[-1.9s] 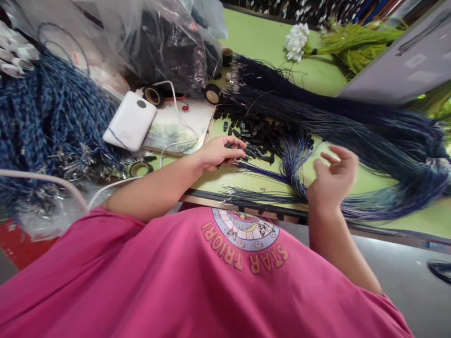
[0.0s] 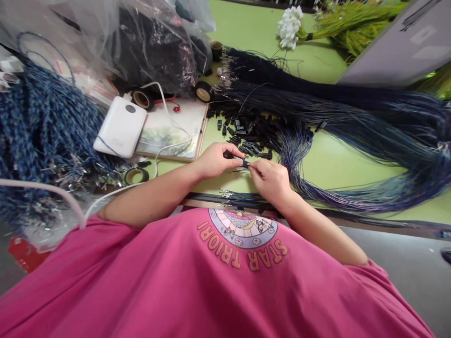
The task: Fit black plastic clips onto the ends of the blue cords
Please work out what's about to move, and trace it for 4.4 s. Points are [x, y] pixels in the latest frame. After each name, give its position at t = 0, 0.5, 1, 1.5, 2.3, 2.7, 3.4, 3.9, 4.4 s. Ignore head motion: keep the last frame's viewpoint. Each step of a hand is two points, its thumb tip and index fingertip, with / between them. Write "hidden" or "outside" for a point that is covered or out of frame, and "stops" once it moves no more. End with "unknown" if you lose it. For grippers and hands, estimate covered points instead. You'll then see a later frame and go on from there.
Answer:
thin bunch of blue cords: [248, 165] [246, 167] [246, 167] [251, 168] [254, 168] [252, 168] [251, 167] [259, 169] [259, 169]
left hand: [244, 164]/[243, 159] [243, 167]/[243, 164] [234, 173]/[239, 171] [244, 165]/[247, 161] [244, 165]/[247, 162] [243, 170]/[247, 167] [247, 161]/[247, 160] [236, 162]/[244, 159] [240, 156]/[237, 151]
right hand: [251, 166]/[248, 172] [249, 168]/[246, 173] [256, 173]/[256, 178] [258, 166]/[255, 169] [265, 170]/[261, 176] [259, 172]/[255, 176] [256, 179]/[257, 183] [314, 149]/[315, 151] [253, 194]/[252, 197]

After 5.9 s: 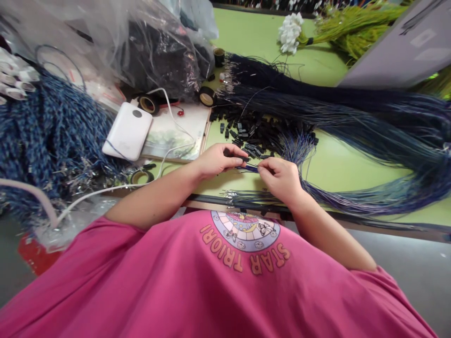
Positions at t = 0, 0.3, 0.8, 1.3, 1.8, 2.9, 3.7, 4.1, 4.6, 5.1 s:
left hand: [244, 162]/[247, 158] [246, 171]/[249, 166] [237, 170]/[241, 167] [242, 169]/[245, 165] [244, 167]/[246, 164] [246, 165]/[246, 162] [235, 157]/[241, 148] [243, 160]/[247, 156] [242, 156]/[240, 152] [244, 164]/[245, 160]
right hand: [262, 167]/[258, 172] [254, 171]/[251, 177] [261, 167]/[256, 172] [258, 171]/[253, 170] [262, 168]/[257, 173] [253, 173]/[255, 176] [246, 188]/[246, 191] [244, 190]/[238, 188] [258, 168]/[254, 172] [256, 169]/[252, 174]

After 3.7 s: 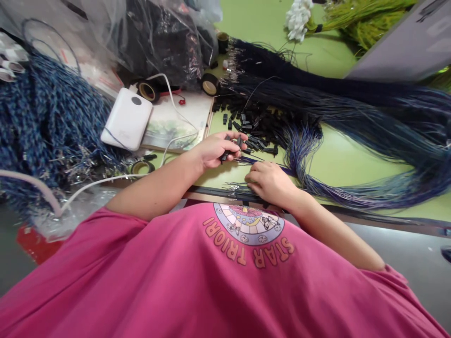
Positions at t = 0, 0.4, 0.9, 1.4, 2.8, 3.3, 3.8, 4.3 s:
thin bunch of blue cords: [255, 161] [255, 161] [252, 161] [252, 161] [255, 162] [255, 162] [256, 162] [265, 164]
left hand: [239, 150]/[245, 140] [247, 153]/[251, 149] [247, 148]/[245, 144] [249, 157]/[250, 153] [247, 160]/[248, 155] [248, 160]/[249, 156] [250, 158]/[249, 154] [244, 153]/[245, 150]
right hand: [249, 181]/[249, 184] [248, 183]/[242, 180] [263, 161]/[258, 165] [260, 162]/[256, 167] [264, 162]/[258, 162] [265, 162]/[257, 167] [260, 171]/[258, 176] [334, 147]/[338, 143]

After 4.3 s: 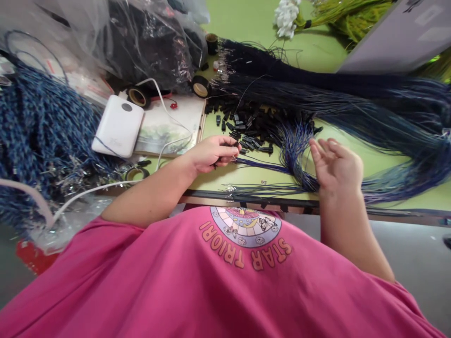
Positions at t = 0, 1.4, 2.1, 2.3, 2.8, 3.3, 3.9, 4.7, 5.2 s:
thin bunch of blue cords: [259, 164] [250, 162] [251, 162] [250, 162] [247, 163] [246, 162] [252, 163] [250, 163] [258, 163]
left hand: [238, 154]/[238, 151] [242, 159]/[242, 153] [243, 161]/[241, 155] [242, 159]/[240, 153] [242, 167]/[242, 163] [231, 172]/[235, 169] [242, 164]/[242, 158] [246, 165]/[245, 160] [231, 136]/[228, 139]
right hand: [327, 142]/[332, 139] [257, 159]/[254, 162] [261, 159]/[256, 163] [259, 160]/[256, 166] [250, 164]/[250, 170] [256, 154]/[253, 157] [262, 163]/[258, 166] [256, 160]/[255, 165] [322, 125]/[323, 132]

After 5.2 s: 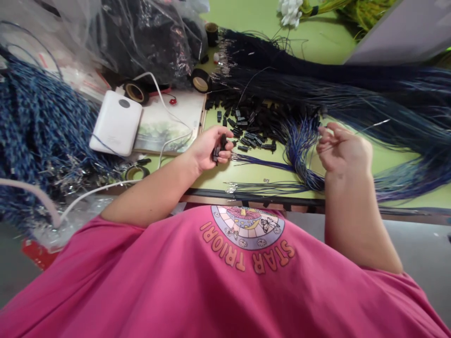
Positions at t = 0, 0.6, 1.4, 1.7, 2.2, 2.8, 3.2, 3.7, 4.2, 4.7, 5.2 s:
handful of black plastic clips: [219, 148] [225, 153] [233, 148] [225, 145] [227, 156] [232, 150] [234, 149] [235, 151] [234, 151] [225, 158] [212, 148]
thin bunch of blue cords: [261, 161] [249, 159] [249, 158] [244, 157] [246, 160] [249, 160] stops
left hand: [232, 133]/[230, 137] [242, 151]/[242, 146] [244, 157]/[246, 151] [237, 155]/[241, 151] [233, 166]/[238, 164] [239, 158]/[244, 154] [243, 157]/[245, 151] [243, 157]/[247, 153] [245, 159]/[249, 156] [242, 138]/[244, 147] [218, 143]/[221, 129]
right hand: [329, 121]/[329, 128] [255, 153]/[251, 155] [255, 157]/[252, 163] [253, 156]/[245, 156] [256, 159]/[252, 160] [259, 156]/[254, 157] [257, 159]/[248, 161] [259, 154]/[255, 154] [256, 159]/[252, 161] [311, 130]/[307, 140] [352, 137]/[362, 126]

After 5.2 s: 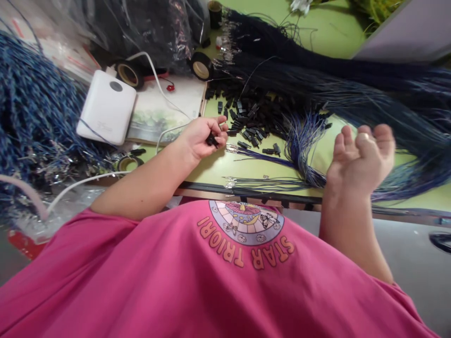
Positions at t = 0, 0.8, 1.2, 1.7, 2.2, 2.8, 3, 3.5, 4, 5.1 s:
handful of black plastic clips: [212, 140] [217, 138] [220, 138] [224, 148] [227, 148] [236, 141] [235, 140] [227, 153] [235, 145] [236, 141]
small bunch of dark metal-tipped cords: [254, 184] [245, 171] [241, 176] [263, 140] [269, 139] [273, 143] [271, 143] [266, 138] [271, 138] [272, 145]
left hand: [219, 134]/[222, 119] [233, 116]/[234, 116] [231, 138]/[240, 125] [241, 143]/[246, 139] [244, 145]/[245, 138] [242, 143]/[243, 137] [243, 146]/[244, 140] [227, 163]/[232, 160] [238, 153]/[241, 147] [245, 149]/[246, 143]
right hand: [359, 135]/[370, 124] [249, 173]/[253, 169] [251, 177]/[249, 179] [257, 149]/[254, 152] [259, 149]/[261, 151] [262, 147]/[262, 152] [261, 147]/[261, 153] [258, 145]/[255, 148] [264, 147]/[260, 148] [259, 148]/[264, 158]

